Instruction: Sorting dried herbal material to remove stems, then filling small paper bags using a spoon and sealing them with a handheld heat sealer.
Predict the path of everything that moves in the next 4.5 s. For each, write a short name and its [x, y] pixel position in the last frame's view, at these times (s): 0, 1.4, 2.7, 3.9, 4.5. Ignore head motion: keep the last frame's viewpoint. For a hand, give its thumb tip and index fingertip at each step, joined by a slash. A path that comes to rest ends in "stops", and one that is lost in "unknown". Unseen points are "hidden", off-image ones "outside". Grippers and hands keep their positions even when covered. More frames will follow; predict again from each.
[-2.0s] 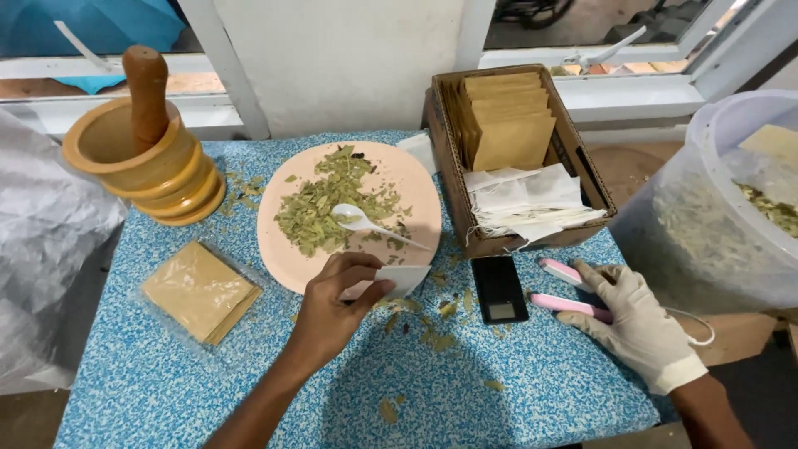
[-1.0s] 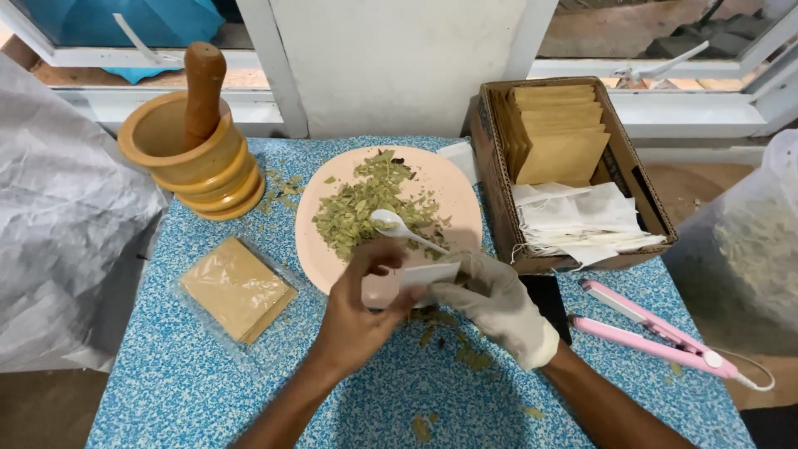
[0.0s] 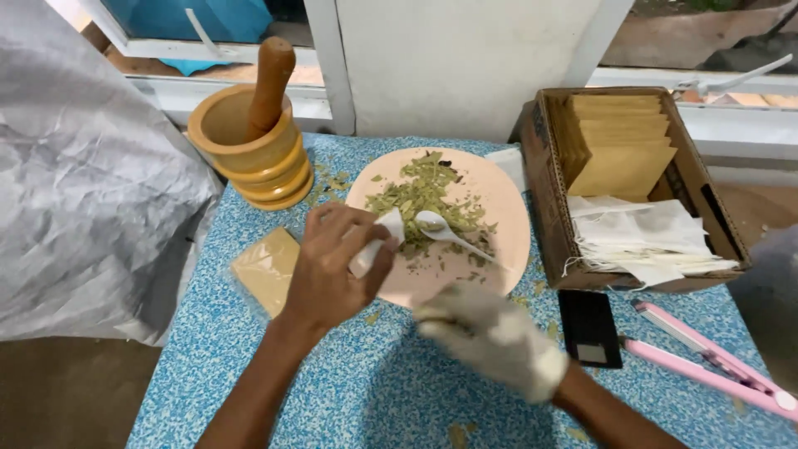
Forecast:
small white filter tea bag: [380, 239] [344, 220] [481, 291] stops
brown kraft paper pouch: hidden hidden [498, 356] [482, 350] [477, 353]
left hand: [395, 248]/[388, 240] [352, 226]/[347, 227] [486, 308]/[484, 301] [485, 310]/[478, 309] [482, 305]/[471, 301]
right hand: [421, 329]/[435, 344] [334, 294]/[346, 313] [510, 312]/[503, 309] [509, 313]/[502, 308] [512, 320]/[504, 294]

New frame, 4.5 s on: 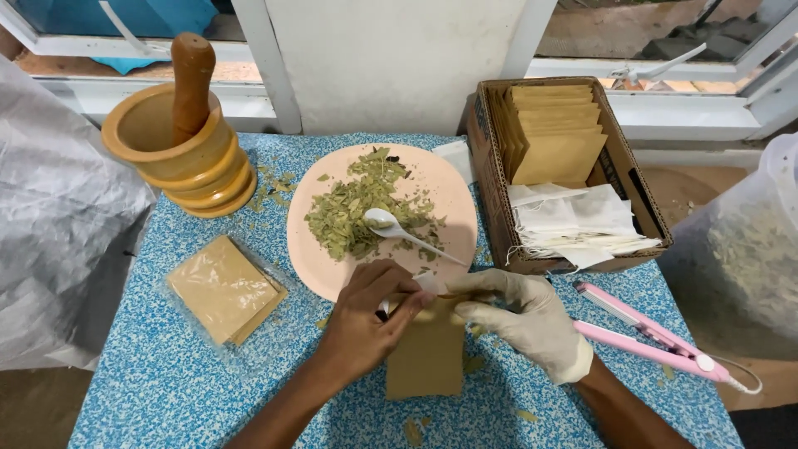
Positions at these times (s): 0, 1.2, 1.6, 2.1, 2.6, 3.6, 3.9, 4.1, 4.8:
small white filter tea bag: [423, 288] [418, 306] [386, 265] [394, 290] [396, 294] [397, 281] [363, 261] [355, 266] hidden
brown kraft paper pouch: [425, 349] [449, 361] [457, 226] [415, 266] [412, 249] [419, 217] [455, 223] [434, 242] [437, 248]
left hand: [427, 302]/[417, 298] [430, 309]/[427, 307] [397, 270]/[394, 273] [433, 299]/[404, 279] [416, 284]/[410, 280] [413, 283]/[403, 279] [390, 257]/[373, 265] [376, 251]/[379, 255] [378, 255]/[381, 258]
right hand: [458, 313]/[450, 288] [480, 325]/[479, 337] [514, 251]/[503, 228] [439, 294]/[436, 276] [440, 281]/[435, 265] [444, 266]/[455, 255] [491, 241]/[496, 222] [479, 253]/[484, 237] [477, 256]/[486, 243]

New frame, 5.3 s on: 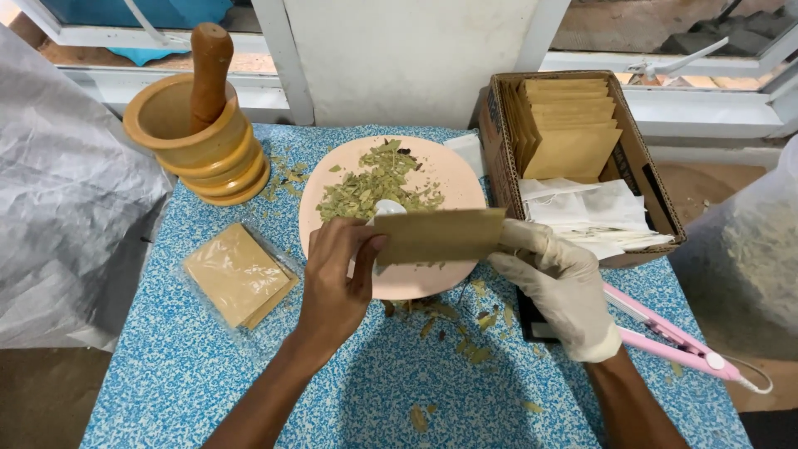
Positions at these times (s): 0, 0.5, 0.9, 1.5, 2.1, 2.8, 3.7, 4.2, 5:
small white filter tea bag: hidden [378, 263] [395, 238] [399, 238] [395, 253] [400, 248] [394, 237] stops
brown kraft paper pouch: [439, 236] [446, 241] [454, 245] [455, 248] [463, 253] [470, 246] [458, 267] stops
left hand: [377, 238]/[381, 240] [381, 243]/[388, 245] [386, 244]/[392, 246] [389, 245]/[399, 250] [400, 250]/[406, 253] [403, 254]/[405, 257] [390, 240]/[395, 245] [395, 246]/[397, 248] [394, 245]/[397, 245]
right hand: [480, 260]/[490, 234] [499, 280]/[502, 251] [489, 280]/[493, 250] [485, 279]/[481, 255] [489, 250]/[483, 245] [480, 240]/[480, 239] [491, 295]/[472, 294] [492, 286]/[482, 266] [483, 302]/[466, 269]

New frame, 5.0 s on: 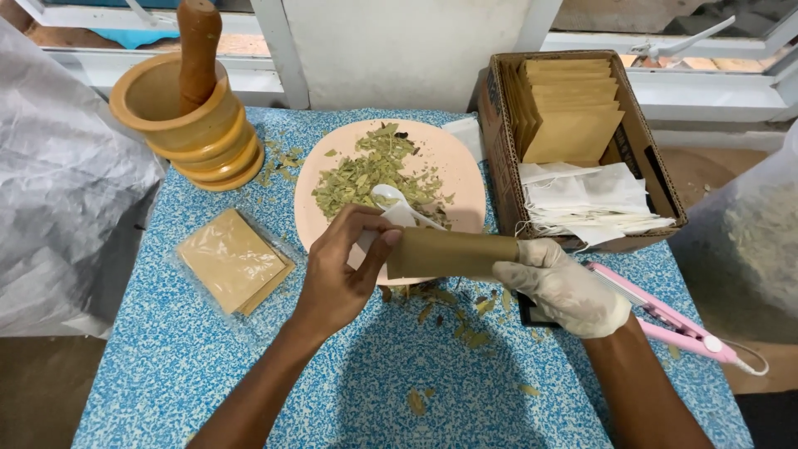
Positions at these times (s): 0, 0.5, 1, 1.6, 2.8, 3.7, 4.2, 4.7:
small white filter tea bag: [390, 224] [389, 220] [387, 218] [429, 230] [437, 234] stops
brown kraft paper pouch: [451, 253] [448, 253] [445, 253] [429, 276] [409, 273] [414, 279] [422, 293] [413, 281]
left hand: [392, 231]/[395, 231] [387, 227]/[388, 227] [384, 226]/[387, 224] [447, 309]/[431, 244] [444, 301]/[431, 239] [448, 308]/[434, 247] [435, 326]/[445, 257] [438, 311]/[428, 242]
right hand: [482, 289]/[466, 256] [475, 298]/[453, 257] [468, 307]/[438, 260] [443, 331]/[402, 274] [522, 279]/[422, 256] [473, 316]/[426, 278] [442, 348]/[405, 299] [480, 274]/[474, 274]

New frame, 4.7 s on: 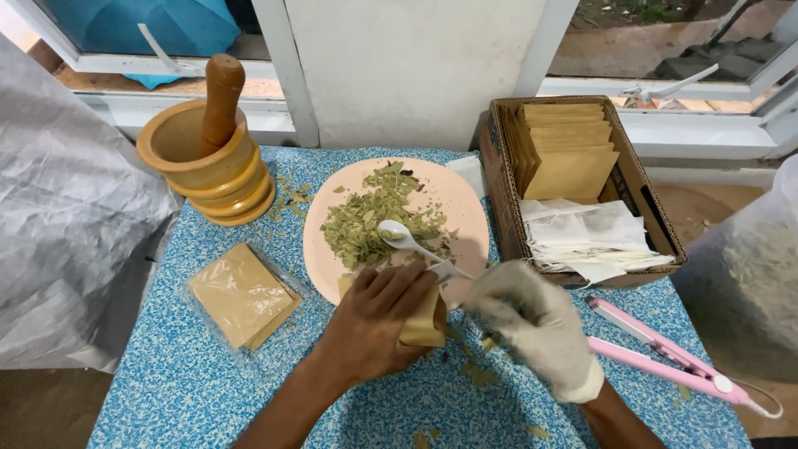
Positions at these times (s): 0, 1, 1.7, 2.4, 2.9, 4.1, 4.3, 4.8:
small white filter tea bag: [440, 271] [486, 270] [465, 287] [466, 292] [462, 295] [464, 337] [463, 338] hidden
brown kraft paper pouch: [416, 316] [419, 308] [415, 304] [418, 308] [419, 312] [424, 334] [425, 339] [429, 338]
left hand: [442, 346]/[432, 277] [445, 336]/[419, 269] [446, 333]/[409, 262] [446, 333]/[419, 264] [446, 328]/[423, 266] [446, 382]/[457, 293] [442, 385]/[456, 295] [443, 385]/[451, 305]
right hand: [483, 311]/[476, 310] [488, 283]/[493, 260] [466, 300]/[475, 280] [461, 307]/[468, 281] [463, 310]/[466, 271] [475, 348]/[450, 347] [472, 363]/[454, 348] [460, 394]/[472, 361]

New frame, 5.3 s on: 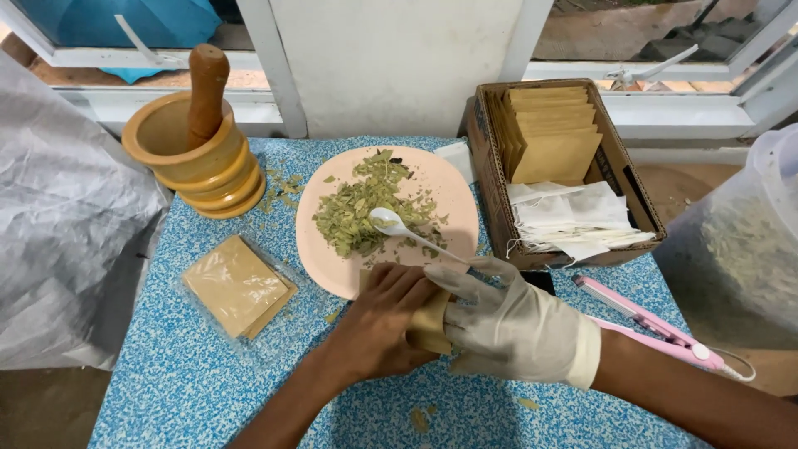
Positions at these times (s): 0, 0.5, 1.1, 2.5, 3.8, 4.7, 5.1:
brown kraft paper pouch: [421, 321] [418, 310] [425, 317] [405, 275] [425, 289] [427, 311] [420, 302]
left hand: [439, 359]/[446, 285] [443, 345]/[442, 268] [446, 357]/[447, 275] [440, 307]/[420, 247] [417, 265]/[416, 261] [425, 273]/[408, 306] [407, 262]/[409, 280]
right hand: [450, 371]/[438, 325] [459, 358]/[455, 332] [457, 367]/[463, 336] [419, 300]/[409, 283] [412, 311]/[417, 289] [427, 278]/[425, 266] [436, 272]/[436, 265]

